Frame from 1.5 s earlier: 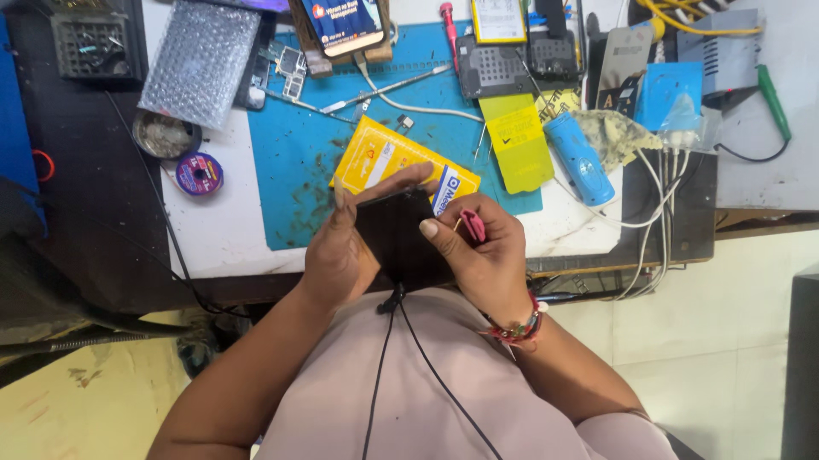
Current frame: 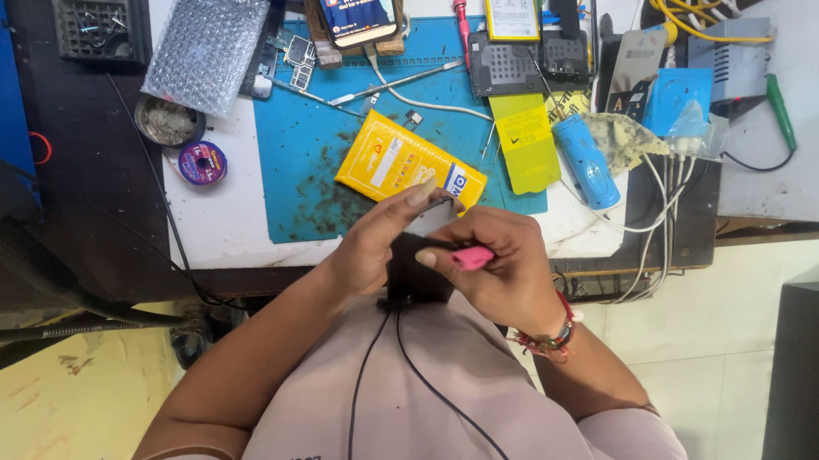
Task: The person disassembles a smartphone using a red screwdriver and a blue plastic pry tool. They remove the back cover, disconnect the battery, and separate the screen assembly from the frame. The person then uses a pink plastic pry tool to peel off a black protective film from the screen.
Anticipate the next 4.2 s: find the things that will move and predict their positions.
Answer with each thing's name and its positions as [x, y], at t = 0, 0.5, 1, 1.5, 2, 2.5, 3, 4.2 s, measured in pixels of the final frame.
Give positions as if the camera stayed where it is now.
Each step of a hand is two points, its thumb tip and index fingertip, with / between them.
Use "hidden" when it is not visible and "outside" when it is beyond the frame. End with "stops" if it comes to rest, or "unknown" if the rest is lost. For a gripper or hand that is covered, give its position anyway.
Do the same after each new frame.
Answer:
smartphone body frame: [417, 243] [428, 255] [408, 246] [375, 253] [385, 234] [339, 210] [380, 229] [404, 251]
pink utility knife: [471, 258] [503, 279] [489, 332] [472, 361] [591, 276] [757, 220] [586, 231] [506, 225]
black screen panel with silvery-white back: [420, 264] [437, 266] [435, 283] [424, 295] [477, 283] [639, 181] [618, 97] [618, 97]
white backlight sheet with yellow back: hidden hidden hidden [385, 260] [389, 235] [342, 210] [381, 230] [404, 252]
left hand: [412, 191]/[449, 199] [421, 242]/[468, 226] [422, 262]/[434, 204] [391, 249]/[375, 225] [415, 217]/[410, 146] [303, 167]/[359, 138] [306, 158]/[413, 155] [350, 198]/[405, 183]
right hand: [424, 257]/[440, 246] [442, 281]/[462, 265] [436, 304]/[458, 284] [429, 323]/[427, 301] [519, 267]/[525, 254] [739, 178]/[726, 167] [577, 202]/[538, 184] [461, 206]/[467, 184]

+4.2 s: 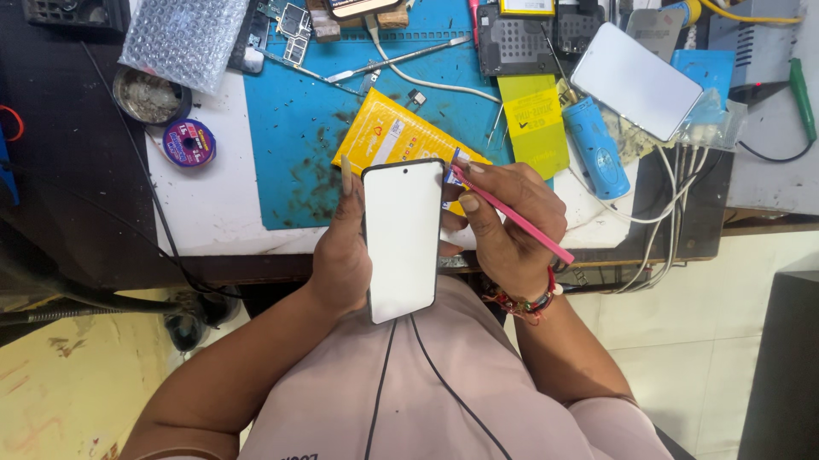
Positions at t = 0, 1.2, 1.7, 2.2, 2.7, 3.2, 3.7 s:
smartphone body frame: [403, 239] [400, 256] [404, 254] [396, 254] [398, 250] [402, 215] [281, 129]
pink utility knife: [512, 215] [521, 181] [509, 181] [503, 210] [507, 234] [536, 294] [568, 371]
white backlight sheet with yellow back: [403, 240] [400, 257] [404, 255] [396, 259] [399, 266] [400, 285] [436, 347]
left hand: [347, 182]/[405, 167] [347, 186]/[435, 182] [354, 204]/[395, 181] [340, 195]/[407, 182] [352, 208]/[368, 167] [350, 134]/[439, 162] [149, 66]/[280, 59]
right hand: [465, 194]/[472, 171] [475, 183]/[467, 173] [471, 192]/[463, 188] [458, 225]/[450, 222] [424, 241]/[443, 245] [441, 263]/[452, 255] [476, 340]/[474, 326]

